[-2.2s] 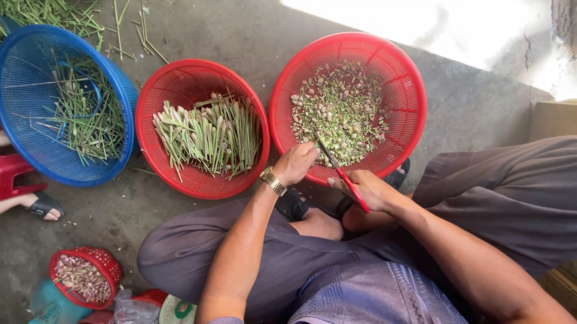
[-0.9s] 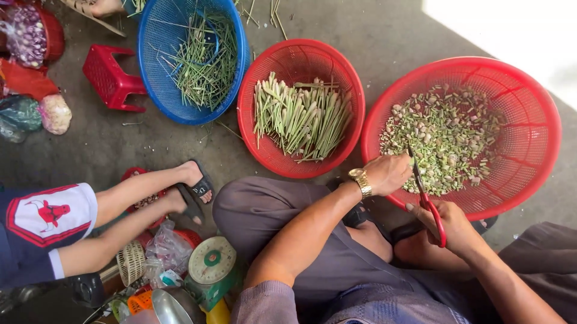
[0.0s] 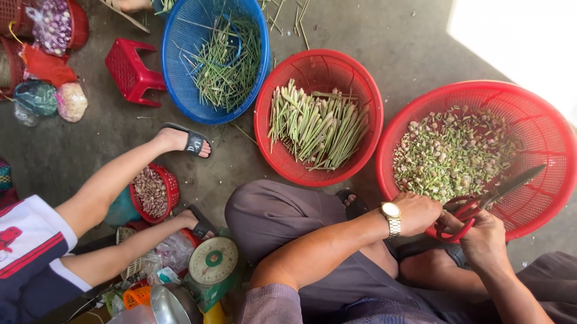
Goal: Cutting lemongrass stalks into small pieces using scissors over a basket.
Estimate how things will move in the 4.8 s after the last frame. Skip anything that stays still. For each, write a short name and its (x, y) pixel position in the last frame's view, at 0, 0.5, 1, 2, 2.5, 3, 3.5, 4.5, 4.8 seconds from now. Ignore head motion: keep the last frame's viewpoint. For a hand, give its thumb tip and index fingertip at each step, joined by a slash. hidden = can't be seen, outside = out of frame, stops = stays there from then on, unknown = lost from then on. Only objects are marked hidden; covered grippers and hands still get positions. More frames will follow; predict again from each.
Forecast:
red-handled scissors: (482, 203) (500, 204) (445, 207) (435, 208) stops
short bunch of green lemongrass stems: (442, 210) (438, 204) (413, 151) (410, 161) (417, 171) (408, 161) (414, 168) (414, 164) (421, 172)
left hand: (429, 215)/(428, 213) (442, 212)/(446, 204) (416, 154)/(412, 149) (414, 160)/(411, 156) (421, 175)/(421, 169) (410, 157)/(408, 154) (416, 172)/(415, 167) (414, 161)/(413, 157) (424, 176)/(424, 168)
right hand: (446, 217)/(447, 212) (459, 211)/(456, 214) (441, 210)/(429, 226) (427, 211)/(423, 233) (418, 212)/(424, 229) (424, 209)/(421, 228) (418, 214)/(426, 236) (426, 212)/(422, 229) (426, 212)/(426, 231)

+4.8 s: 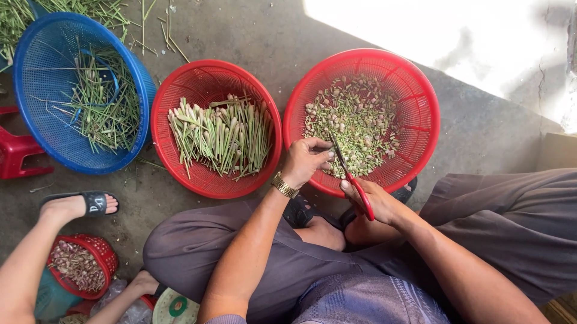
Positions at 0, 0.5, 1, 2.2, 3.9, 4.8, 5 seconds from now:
red-handled scissors: (349, 177) (346, 179) (347, 175) (349, 163) (251, 247) outside outside
purple-handled scissors: hidden hidden hidden hidden hidden (17, 296) (30, 294)
left hand: (333, 154)/(331, 146) (328, 150)/(326, 145) (325, 146)/(324, 143) (334, 146)/(328, 146) (243, 241)/(248, 247) outside/(18, 261) (68, 280)/(53, 275)
right hand: (343, 186)/(351, 202) (340, 188)/(346, 197) (343, 184)/(349, 201) (349, 170)/(348, 197) (377, 177)/(373, 171) (390, 206)/(386, 204) (374, 234)/(367, 230)

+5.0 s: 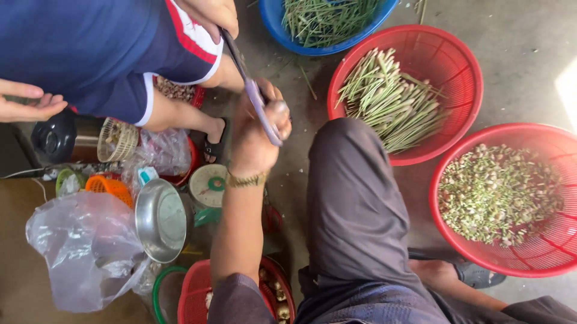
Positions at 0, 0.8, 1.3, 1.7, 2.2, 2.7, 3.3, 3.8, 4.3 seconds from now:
purple-handled scissors: (252, 88) (474, 253) (499, 245) (499, 263) (505, 256) (512, 263) stops
bunch of lemongrass stalks with pale bulbs: hidden hidden hidden hidden (376, 83) (367, 89) (342, 81) (352, 89) (355, 92)
left hand: (281, 106)/(270, 93) (488, 283)/(465, 261) (489, 266)/(488, 260) (506, 294)/(514, 282) (364, 90)/(359, 85) (375, 94)/(362, 84) (355, 72)/(344, 61) (358, 55)/(364, 73) (371, 88)/(373, 81)
right hand: (430, 316)/(421, 305) (461, 291)/(452, 282) (485, 294)/(501, 274) (482, 295)/(486, 270) (485, 271)/(475, 268) (490, 272)/(478, 275) (494, 272)/(482, 274) (496, 274)/(485, 274) (492, 275)/(480, 276)

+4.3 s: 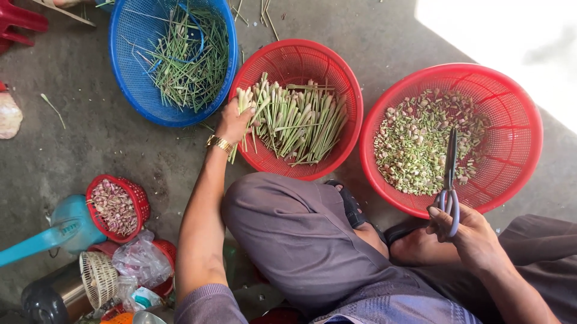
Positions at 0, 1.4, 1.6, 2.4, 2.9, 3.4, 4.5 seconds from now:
purple-handled scissors: (449, 187) (448, 184) (460, 183) (460, 183) (438, 199) (430, 198) (420, 207)
bunch of lemongrass stalks with pale bulbs: (242, 121) (407, 183) (410, 182) (391, 177) (388, 183) (378, 186) (386, 181)
left hand: (251, 111)/(250, 102) (408, 139)/(408, 154) (412, 145)/(412, 155) (421, 154)/(418, 151) (417, 171)/(417, 169) (406, 157)/(408, 164) (396, 172)/(392, 180)
right hand: (437, 212)/(431, 216) (422, 213)/(425, 206) (422, 209)/(430, 198) (441, 202)/(439, 207) (437, 219)/(436, 218) (421, 211)/(425, 229) (412, 221)/(421, 233)

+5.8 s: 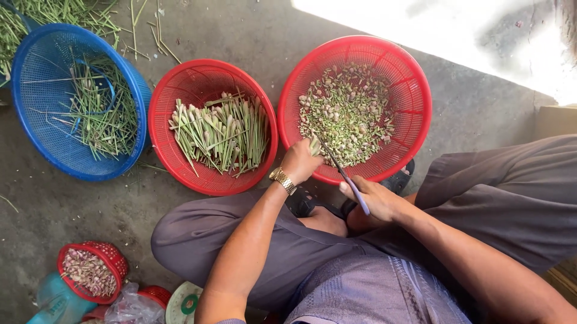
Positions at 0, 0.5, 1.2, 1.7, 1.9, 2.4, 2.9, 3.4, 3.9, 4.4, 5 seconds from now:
purple-handled scissors: (345, 176) (345, 183) (362, 150) (358, 154) (354, 156) (375, 141) (356, 168) (351, 174) (346, 180) (348, 172) (347, 177)
bunch of lemongrass stalks with pale bulbs: (313, 150) (325, 160) (324, 178) (324, 196) (324, 196) (343, 171) (314, 133) (325, 155) (322, 159) (324, 153) (327, 164)
left hand: (319, 160)/(315, 155) (327, 174)/(327, 171) (348, 185)/(345, 143) (357, 205)/(346, 143) (360, 208)/(344, 143) (346, 178)/(345, 172) (319, 135)/(325, 131) (329, 157)/(323, 160) (322, 164)/(318, 169) (324, 157)/(322, 163) (335, 171)/(324, 167)
right hand: (339, 189)/(349, 195) (337, 197)/(354, 203) (341, 171)/(347, 168) (343, 178)/(347, 171) (341, 180)/(344, 174) (352, 160)/(356, 160) (353, 176)/(357, 183) (344, 188)/(359, 199) (346, 195)/(358, 206) (344, 181)/(354, 197) (337, 186)/(349, 200)

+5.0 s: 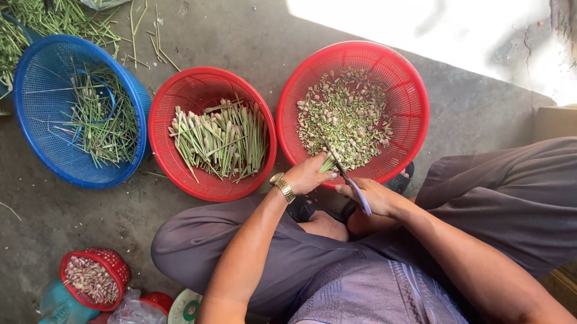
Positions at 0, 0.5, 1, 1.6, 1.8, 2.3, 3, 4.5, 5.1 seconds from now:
purple-handled scissors: (347, 178) (349, 183) (346, 172) (346, 181) (345, 184) (345, 184) (354, 156) (344, 170) (342, 173)
bunch of lemongrass stalks with pale bulbs: (326, 166) (332, 172) (314, 144) (326, 164) (322, 163) (326, 167) (338, 178) (321, 152) (319, 149)
left hand: (334, 173)/(324, 168) (336, 180)/(330, 174) (320, 152)/(314, 155) (329, 173)/(323, 172) (325, 171)/(318, 173) (329, 175)/(323, 176) (342, 191)/(349, 165) (325, 149)/(321, 160) (320, 148)/(319, 159)
right hand: (337, 188)/(349, 201) (336, 191)/(355, 204) (336, 180)/(346, 194) (334, 192)/(351, 205) (340, 196)/(353, 206) (342, 197)/(357, 205) (342, 179)/(344, 172) (341, 177)/(349, 190) (335, 185)/(348, 187)

